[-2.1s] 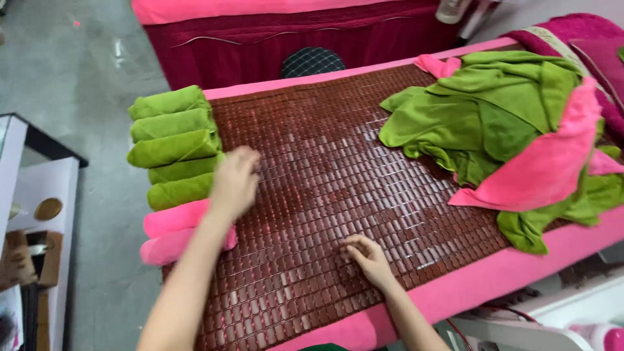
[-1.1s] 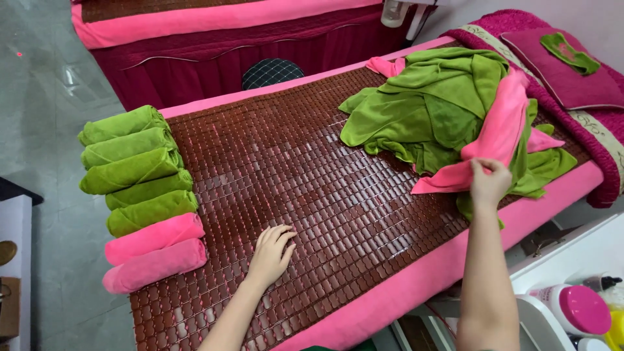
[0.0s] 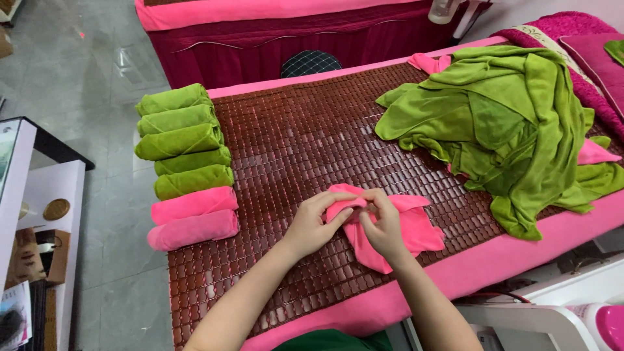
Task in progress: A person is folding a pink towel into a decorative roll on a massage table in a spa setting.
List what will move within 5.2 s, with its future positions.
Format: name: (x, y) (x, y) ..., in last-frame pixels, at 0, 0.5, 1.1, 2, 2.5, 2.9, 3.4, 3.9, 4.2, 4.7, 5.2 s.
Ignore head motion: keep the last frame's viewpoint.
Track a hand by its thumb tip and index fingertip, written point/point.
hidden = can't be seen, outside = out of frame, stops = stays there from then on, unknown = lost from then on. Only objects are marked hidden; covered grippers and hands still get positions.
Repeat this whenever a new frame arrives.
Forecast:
pink towel: (390, 226) (376, 235) (379, 244) (385, 220) (375, 202) (373, 256) (340, 213) outside (351, 130) (346, 201) (362, 35)
left hand: (354, 207)/(360, 198) (339, 207)/(342, 210) (337, 221)/(346, 215) (332, 192)/(341, 192) (268, 152)/(274, 134) (260, 239)/(283, 235) (262, 140)/(263, 144) (243, 2)/(245, 7) (278, 194)/(283, 182) (269, 288)/(278, 296) (248, 24)/(247, 26)
right hand: (360, 212)/(353, 202) (373, 207)/(367, 204) (355, 223)/(353, 219) (439, 147)/(438, 154) (520, 149)/(510, 146) (491, 282)/(479, 285) (416, 153)/(407, 164) (448, 134)/(434, 131) (444, 198)/(429, 187) (421, 299)/(427, 311) (486, 31)/(471, 37)

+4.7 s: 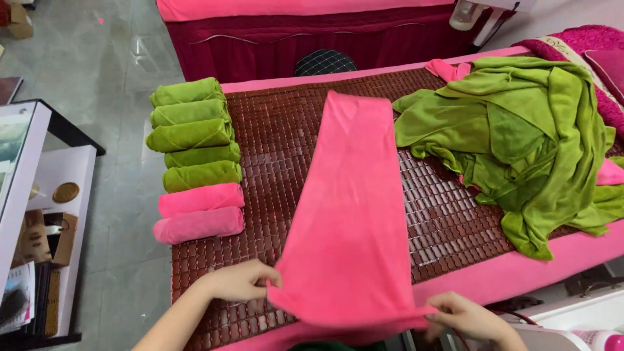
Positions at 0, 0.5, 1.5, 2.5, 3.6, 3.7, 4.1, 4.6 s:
pink towel: (353, 210) (381, 43) (345, 174) (342, 187) (333, 160) (335, 161) (336, 160) (333, 186)
left hand: (269, 291)/(277, 300) (264, 23)/(264, 26) (269, 254)/(280, 245) (263, 295)/(268, 290) (257, 285)/(258, 277) (257, 285)/(259, 278) (267, 291)/(283, 264) (200, 326)/(248, 299)
right hand: (423, 313)/(428, 326) (509, 43)/(493, 49) (410, 277)/(399, 272) (415, 285)/(410, 279) (291, 153)/(289, 153) (293, 156)/(291, 155) (386, 182)/(372, 176) (388, 219)/(385, 222)

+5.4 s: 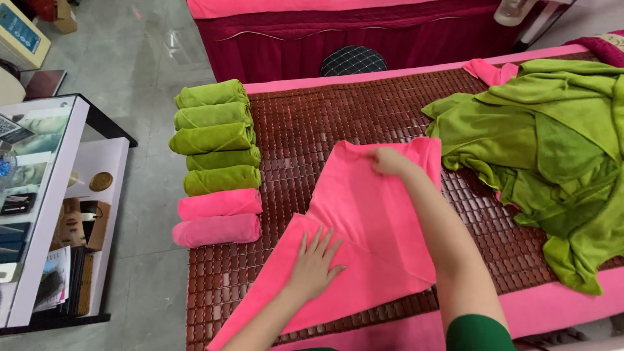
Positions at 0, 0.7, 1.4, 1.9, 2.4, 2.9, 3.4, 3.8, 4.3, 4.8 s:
pink towel: (356, 234) (356, 227) (337, 211) (326, 217) (362, 242) (386, 251) (375, 259) stops
left hand: (348, 265)/(341, 237) (387, 302)/(386, 273) (341, 247)/(348, 229) (311, 236)/(302, 213) (333, 256)/(336, 226) (331, 270)/(320, 245) (317, 281)/(314, 263) (335, 278)/(331, 275) (343, 265)/(330, 243) (344, 238)/(352, 231)
right hand: (377, 164)/(359, 155) (439, 149)/(441, 146) (424, 115)/(424, 110) (382, 141)/(392, 128) (484, 230)/(487, 216) (479, 252)/(490, 238) (466, 241)/(472, 231) (517, 252)/(526, 248) (524, 250)/(526, 246) (503, 226)/(507, 226)

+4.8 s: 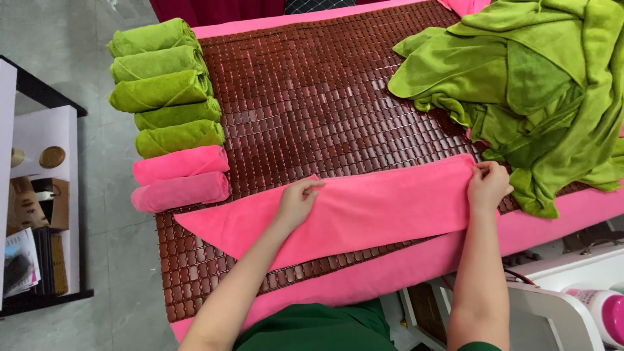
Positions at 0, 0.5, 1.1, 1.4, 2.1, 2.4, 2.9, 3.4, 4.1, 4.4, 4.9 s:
pink towel: (349, 213) (349, 212) (346, 216) (343, 215) (338, 223) (342, 230) (346, 234) (345, 238) (340, 238) (338, 237) (343, 230)
left hand: (318, 193)/(325, 185) (237, 217)/(238, 207) (201, 221)/(199, 214) (248, 234)/(254, 224) (294, 282)/(310, 280) (316, 286)/(316, 271) (264, 237)/(265, 231) (183, 218)/(181, 216) (165, 219)/(169, 214) (164, 222)/(167, 219) (336, 327)/(348, 315)
right hand: (473, 166)/(476, 166) (377, 178)/(371, 170) (316, 195)/(318, 182) (321, 196)/(323, 188) (366, 280)/(365, 282) (371, 305)/(358, 300) (360, 337)/(358, 326) (349, 330)/(347, 328) (317, 197)/(317, 189) (315, 191)/(316, 184) (491, 192)/(496, 194)

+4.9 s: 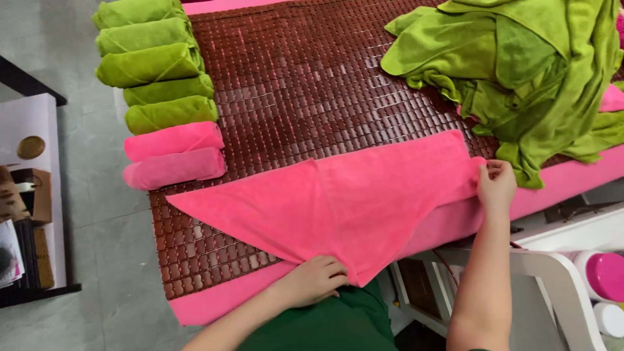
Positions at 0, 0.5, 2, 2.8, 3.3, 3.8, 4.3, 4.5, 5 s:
pink towel: (341, 203) (346, 204) (347, 194) (345, 193) (346, 191) (344, 190) (343, 191) stops
left hand: (338, 294)/(349, 282) (347, 280)/(346, 271) (318, 208)/(325, 195) (299, 190)/(299, 171) (310, 183)/(298, 165) (299, 170)/(294, 157) (285, 246)/(278, 230) (282, 252)/(279, 239) (280, 257)/(272, 243)
right hand: (483, 163)/(487, 164) (484, 158)/(495, 166) (480, 148)/(481, 148) (469, 136)/(471, 135) (400, 148)/(398, 142) (377, 150)/(379, 147) (304, 175)/(297, 176) (301, 176)/(299, 176) (295, 170)/(297, 170)

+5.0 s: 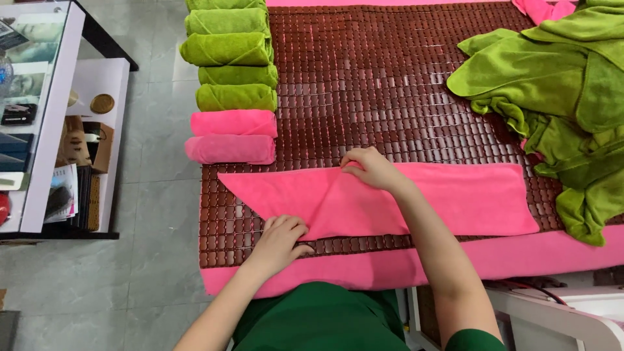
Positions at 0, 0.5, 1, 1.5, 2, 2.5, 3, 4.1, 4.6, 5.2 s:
left hand: (311, 251)/(305, 236) (265, 206)/(258, 192) (289, 204)/(282, 181) (320, 226)/(311, 203) (310, 238)/(303, 233) (301, 250)/(298, 228) (379, 201)/(374, 175) (326, 197)/(324, 175) (244, 193)/(242, 178) (274, 205)/(274, 184)
right hand: (342, 170)/(344, 170) (340, 171)/(343, 169) (339, 171)/(340, 168) (340, 168)/(341, 165) (339, 170)/(341, 164) (336, 169)/(340, 160) (435, 182)/(446, 171) (456, 182)/(472, 167) (384, 197)/(389, 173) (366, 207)/(368, 183)

